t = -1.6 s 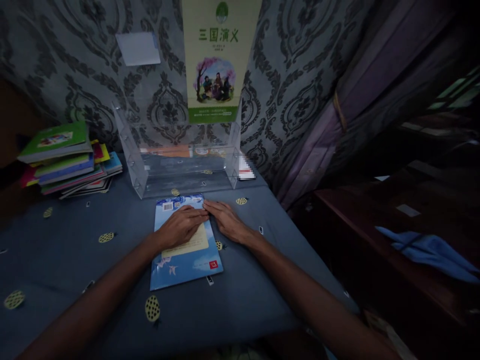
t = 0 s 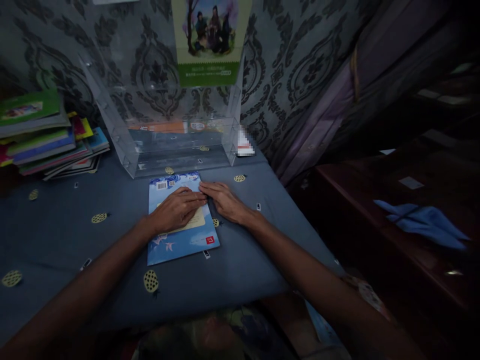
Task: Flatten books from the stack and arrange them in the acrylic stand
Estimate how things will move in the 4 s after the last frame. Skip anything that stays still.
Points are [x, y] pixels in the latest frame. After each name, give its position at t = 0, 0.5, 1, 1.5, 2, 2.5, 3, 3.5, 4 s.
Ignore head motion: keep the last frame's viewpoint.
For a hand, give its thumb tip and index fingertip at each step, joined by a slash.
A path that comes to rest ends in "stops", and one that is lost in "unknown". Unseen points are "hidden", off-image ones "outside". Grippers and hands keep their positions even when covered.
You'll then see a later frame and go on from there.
left hand: [198, 207]/[209, 204] [199, 212]/[212, 208] [200, 216]/[215, 213] [203, 223]/[215, 219] [204, 228]/[217, 224] [205, 234]/[219, 231] [205, 245]/[219, 241] [203, 261]/[221, 252] [203, 275]/[218, 258]
right hand: [214, 198]/[195, 189] [215, 202]/[196, 193] [216, 206]/[197, 197] [214, 209]/[198, 201] [217, 215]/[197, 206] [218, 218]/[198, 212] [222, 228]/[200, 219] [227, 243]/[204, 231] [230, 256]/[207, 240]

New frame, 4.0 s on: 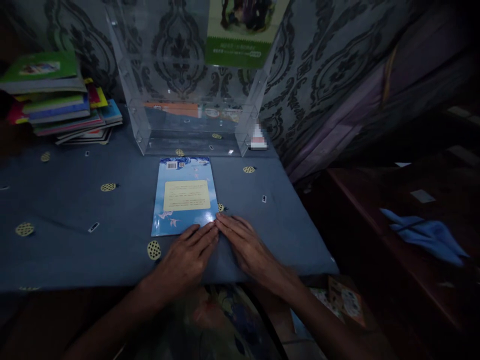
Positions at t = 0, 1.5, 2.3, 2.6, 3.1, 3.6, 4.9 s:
left hand: [205, 251]/[221, 238] [154, 258]/[168, 242] [151, 252]/[163, 235] [151, 243]/[164, 225] [151, 229]/[165, 218] [153, 213]/[165, 204] [159, 177]/[167, 175]
right hand: [233, 239]/[214, 219] [199, 252]/[168, 239] [165, 234]/[148, 227] [166, 228]/[147, 221] [164, 217]/[147, 212] [163, 202]/[149, 198] [167, 170]/[160, 163]

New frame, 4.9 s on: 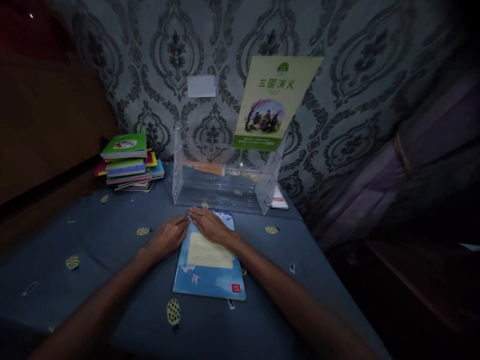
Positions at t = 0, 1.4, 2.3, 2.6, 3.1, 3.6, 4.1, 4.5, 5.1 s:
blue fairy-tale book: [210, 251] [208, 264] outside [184, 359] [229, 240] [226, 250] [223, 248] stops
left hand: [186, 227]/[192, 226] [200, 229]/[204, 220] [192, 294]/[205, 275] [196, 273]/[205, 270] [191, 244]/[201, 245] [207, 255]/[196, 262] [201, 237]/[201, 227] [202, 231]/[203, 222] [203, 220]/[204, 211]
right hand: [193, 221]/[187, 214] [229, 237]/[224, 224] outside/[218, 312] [231, 323]/[221, 289] [245, 258]/[241, 270] [239, 254]/[239, 255] [247, 250]/[246, 245] [244, 252]/[242, 247] [218, 235]/[213, 225]

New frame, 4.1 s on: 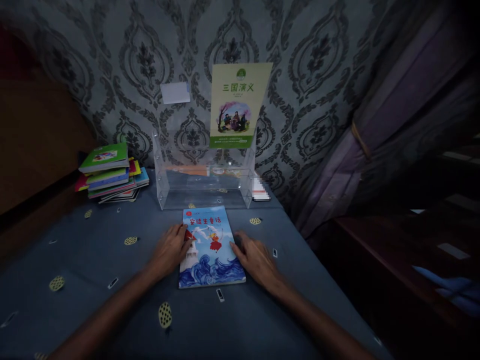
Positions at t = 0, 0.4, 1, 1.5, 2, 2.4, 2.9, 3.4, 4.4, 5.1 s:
left hand: [189, 238]/[188, 228] [190, 232]/[190, 223] [190, 221]/[191, 212] [189, 221]/[193, 212] [195, 219]/[195, 210] [196, 217]/[196, 212] [203, 216]/[212, 210] [215, 215]/[226, 211] [222, 221]/[229, 216] [221, 229]/[230, 225]
right hand: [232, 243]/[232, 239] [230, 245]/[228, 241] [204, 233]/[199, 224] [192, 221]/[189, 211] [200, 223]/[199, 212] [215, 221]/[212, 211] [218, 219]/[216, 211] [223, 222]/[221, 211] [226, 235]/[222, 223] [228, 249]/[223, 234]

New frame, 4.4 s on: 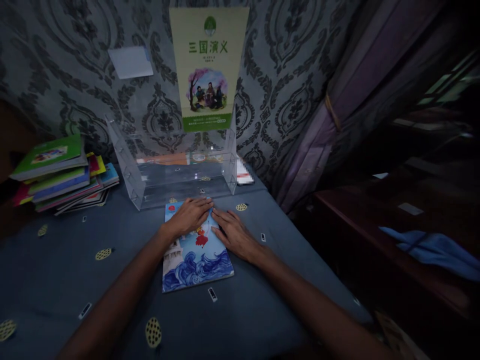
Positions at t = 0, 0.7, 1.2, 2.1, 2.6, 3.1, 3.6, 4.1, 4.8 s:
left hand: [208, 213]/[215, 206] [207, 222]/[216, 215] [210, 232]/[219, 226] [217, 265]/[228, 254] [218, 277]/[230, 267] [216, 284]/[234, 276] [218, 299]/[233, 279] [221, 307]/[230, 281] [177, 321]/[192, 295]
right hand: [213, 228]/[207, 215] [216, 243]/[210, 228] [219, 253]/[211, 236] [235, 288]/[220, 273] [238, 292]/[225, 285] [244, 291]/[234, 290] [238, 294]/[222, 266] [238, 294]/[221, 271] [238, 291]/[219, 276]

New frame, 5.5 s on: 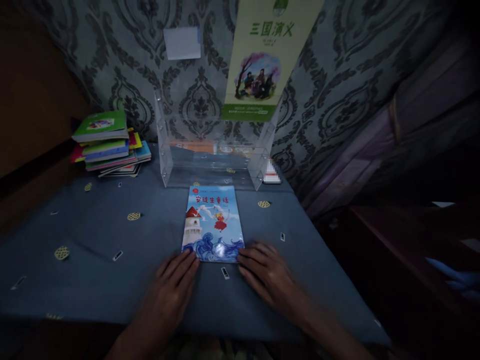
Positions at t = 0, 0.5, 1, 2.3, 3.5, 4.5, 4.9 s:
left hand: [187, 279]/[203, 260] [187, 277]/[201, 264] [188, 275]/[200, 260] [225, 228]/[223, 216] [242, 230]/[245, 224] [244, 227]/[242, 226] [243, 228]/[242, 227]
right hand: [241, 266]/[228, 260] [189, 257]/[179, 239] [193, 205]/[186, 197] [250, 209]/[244, 213] [254, 221]/[247, 222] [256, 214]/[253, 224] [254, 221]/[251, 225]

